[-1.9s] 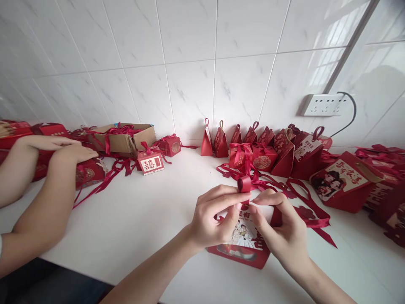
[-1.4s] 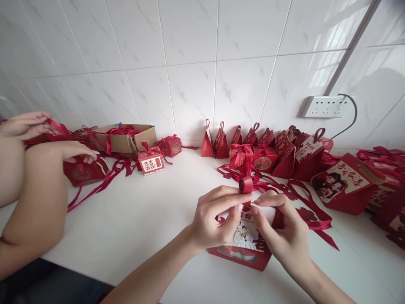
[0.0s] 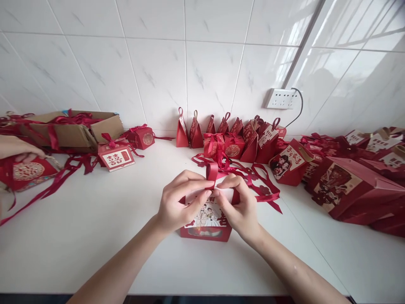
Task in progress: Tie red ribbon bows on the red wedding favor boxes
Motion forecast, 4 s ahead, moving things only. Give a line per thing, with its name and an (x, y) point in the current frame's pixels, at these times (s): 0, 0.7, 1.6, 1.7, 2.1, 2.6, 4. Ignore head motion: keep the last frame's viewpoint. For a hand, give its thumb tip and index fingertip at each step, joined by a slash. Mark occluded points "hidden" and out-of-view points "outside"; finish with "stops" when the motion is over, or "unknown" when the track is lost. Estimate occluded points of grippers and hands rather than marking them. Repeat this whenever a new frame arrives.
red tapered favor box with window and white couple card: (207, 214) (206, 214) (207, 211) (206, 214) (206, 213) (204, 201) (211, 171)
left hand: (208, 189)/(217, 184) (204, 188)/(216, 182) (204, 189)/(213, 185) (204, 189)/(213, 185) (203, 187)/(206, 181) (195, 177)/(192, 163) (191, 164)/(192, 167)
right hand: (216, 189)/(220, 193) (216, 189)/(221, 193) (217, 191)/(221, 194) (216, 191)/(220, 194) (217, 190)/(220, 192) (215, 202)/(212, 183) (237, 162)/(227, 181)

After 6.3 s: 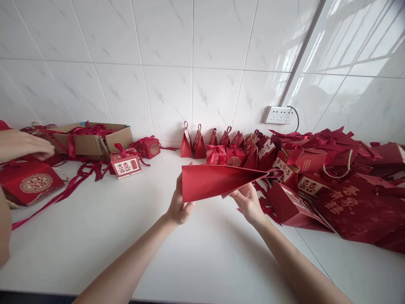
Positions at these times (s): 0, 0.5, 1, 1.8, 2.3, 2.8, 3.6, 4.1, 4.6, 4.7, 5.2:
red tapered favor box with window and white couple card: (216, 182) (216, 175) (217, 170) (203, 157) (229, 190) (229, 192) (232, 188) (238, 188) (224, 181) (223, 178) (220, 189)
right hand: (230, 188)/(230, 185) (233, 188)/(229, 173) (230, 188)/(223, 177) (225, 189)/(219, 177) (251, 185)/(235, 171) (247, 198)/(236, 176) (240, 188)/(237, 189) (238, 187)/(245, 193) (240, 178)/(236, 182) (239, 178)/(235, 181) (248, 180)/(243, 173)

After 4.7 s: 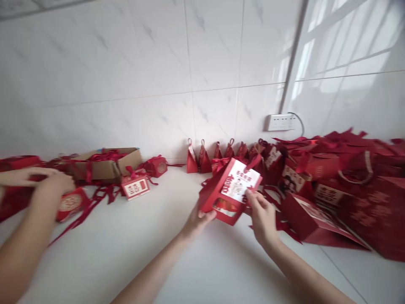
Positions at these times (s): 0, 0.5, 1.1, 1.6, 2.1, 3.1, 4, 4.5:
red tapered favor box with window and white couple card: (229, 192) (228, 203) (229, 203) (223, 200) (234, 212) (153, 181) (157, 184) (157, 184)
left hand: (218, 210)/(217, 195) (215, 217)/(208, 192) (219, 224)/(208, 189) (197, 190)/(209, 200) (224, 232)/(221, 208) (161, 194)/(139, 193) unknown
right hand: (247, 190)/(243, 194) (255, 192)/(250, 184) (256, 193)/(251, 184) (245, 192)/(241, 207) (251, 191)/(248, 194) (237, 203)/(234, 200) (228, 213)/(225, 215) (228, 216)/(224, 216)

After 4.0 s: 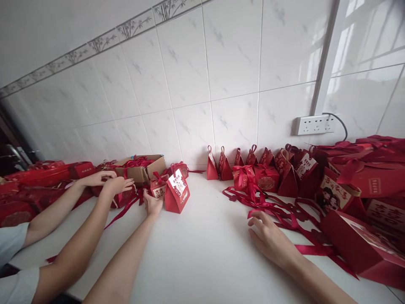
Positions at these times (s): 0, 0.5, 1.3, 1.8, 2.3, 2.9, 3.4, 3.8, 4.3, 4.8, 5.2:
small red favor box with ribbon bow, cord and double-happiness label: hidden hidden (247, 222) (242, 218) (239, 215) (232, 218) (225, 214) (232, 217) (231, 218) (231, 216) (235, 220)
right hand: (254, 227)/(250, 228) (253, 229)/(249, 229) (285, 200)/(267, 202) (257, 221)/(255, 205) (255, 223)/(268, 234) (246, 233)/(254, 245) (247, 280)/(256, 288) (222, 246)/(227, 262) (232, 241)/(238, 268) (249, 225)/(263, 236) (255, 219)/(265, 223)

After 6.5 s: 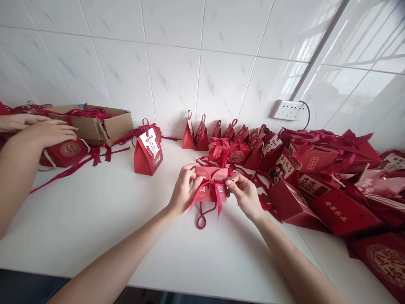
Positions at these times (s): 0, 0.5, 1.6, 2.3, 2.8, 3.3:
small red favor box with ribbon bow, cord and double-happiness label: (211, 184) (210, 181) (212, 181) (214, 180) (223, 175) (226, 176)
left hand: (199, 176)/(196, 182) (201, 175)/(195, 178) (207, 186)/(198, 181) (214, 194)/(214, 195) (192, 168)/(196, 164) (200, 178)/(206, 170)
right hand: (227, 180)/(232, 187) (217, 191)/(228, 187) (218, 203)/(225, 163) (213, 203)/(230, 163) (247, 170)/(222, 176) (251, 170)/(223, 175)

